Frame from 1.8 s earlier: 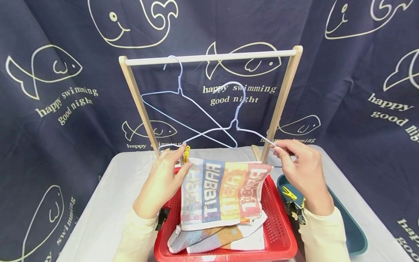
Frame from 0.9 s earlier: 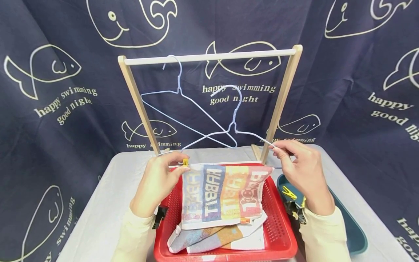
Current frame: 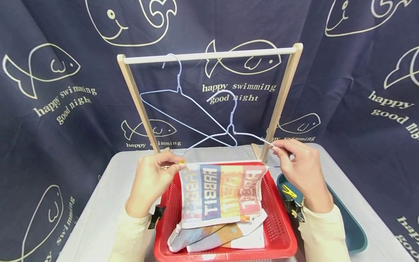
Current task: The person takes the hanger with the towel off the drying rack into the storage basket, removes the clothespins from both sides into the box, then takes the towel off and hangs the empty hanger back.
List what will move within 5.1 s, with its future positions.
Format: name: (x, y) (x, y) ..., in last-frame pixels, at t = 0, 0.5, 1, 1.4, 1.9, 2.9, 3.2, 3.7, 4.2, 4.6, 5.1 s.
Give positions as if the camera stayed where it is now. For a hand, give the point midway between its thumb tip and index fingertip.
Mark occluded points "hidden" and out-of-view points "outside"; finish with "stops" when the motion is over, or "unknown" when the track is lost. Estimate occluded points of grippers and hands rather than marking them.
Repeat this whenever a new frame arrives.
light blue wire hanger: (231, 131) (231, 131) (231, 132) (228, 135) (229, 143) (223, 172) (225, 174) (228, 179) (227, 178) (224, 176) (223, 178)
striped towel with lettering: (221, 193) (221, 193) (221, 194) (219, 195) (219, 200) (220, 206) (220, 208) (224, 213) stops
yellow clothespin: (182, 163) (181, 159) (181, 155) (178, 155) (173, 155) (170, 165) (168, 167) (168, 167) (168, 167) (171, 167) (172, 168)
left hand: (186, 163) (185, 160) (186, 157) (183, 154) (178, 153) (175, 162) (174, 164) (174, 164) (174, 164) (176, 165) (177, 166)
right hand: (278, 148) (278, 148) (279, 148) (276, 150) (277, 158) (269, 189) (269, 195) (271, 199) (269, 198) (265, 191) (264, 192)

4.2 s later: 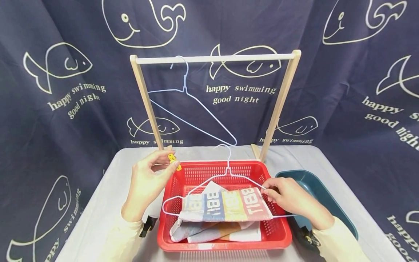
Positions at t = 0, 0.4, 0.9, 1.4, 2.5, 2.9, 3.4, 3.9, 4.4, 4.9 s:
yellow clothespin: (174, 161) (176, 161) (177, 162) (179, 162) (193, 168) (203, 174) (213, 178) (214, 179) (215, 180) (225, 174)
left hand: (180, 158) (182, 159) (182, 160) (184, 161) (197, 170) (204, 176) (211, 181) (213, 181) (215, 182) (211, 178)
right hand: (267, 194) (263, 187) (263, 188) (264, 183) (260, 174) (248, 175) (230, 181) (226, 184) (227, 185) (238, 179)

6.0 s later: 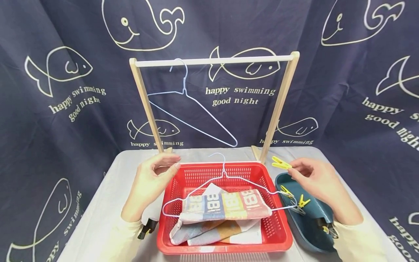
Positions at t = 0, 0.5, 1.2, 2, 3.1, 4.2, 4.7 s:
yellow clothespin: (282, 163) (298, 177) (298, 206) stops
left hand: (183, 163) (181, 162) (187, 167) (203, 175) (200, 197) (197, 201) (198, 205)
right hand: (293, 170) (311, 182) (311, 192) (301, 183) (293, 182) (282, 180) (283, 180)

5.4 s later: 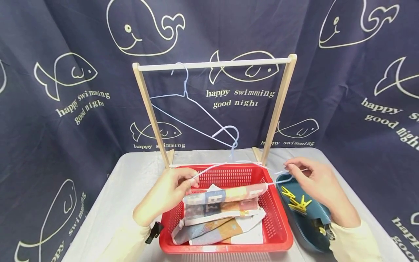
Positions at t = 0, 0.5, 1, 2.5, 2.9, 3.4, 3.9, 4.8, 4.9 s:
light blue wire hanger: (232, 160) (227, 145) (219, 136) (220, 125) stops
striped towel with lettering: (224, 202) (222, 195) (219, 192) stops
left hand: (201, 184) (198, 169) (191, 160) (188, 146) (189, 143) stops
right hand: (291, 167) (289, 165) (278, 165) (262, 165) (256, 166) (253, 169) (252, 171) (253, 179) (253, 180)

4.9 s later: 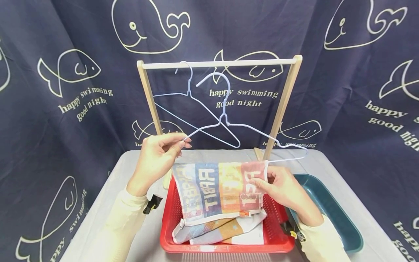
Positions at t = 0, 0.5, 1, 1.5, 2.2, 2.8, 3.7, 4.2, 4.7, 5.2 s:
right hand: (256, 181) (256, 187) (254, 192) (257, 196) (258, 189) (260, 167) (258, 180) (262, 190) (260, 198) (261, 202)

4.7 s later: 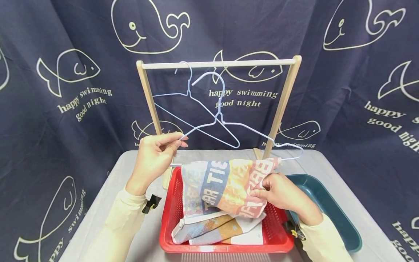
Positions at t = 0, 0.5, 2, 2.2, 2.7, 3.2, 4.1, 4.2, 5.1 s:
light blue wire hanger: (219, 121) (217, 120) (215, 120) (214, 119) (213, 116) (213, 117) (216, 123) (217, 124) (225, 135)
striped towel with lettering: (226, 188) (227, 188) (225, 192) (227, 192) (229, 192) (223, 215) stops
left hand: (187, 140) (186, 141) (184, 140) (183, 139) (184, 139) (184, 139) (186, 142) (186, 143) (193, 151)
right hand: (259, 198) (260, 202) (265, 172) (264, 176) (263, 178) (262, 205) (273, 185) (276, 182) (285, 152)

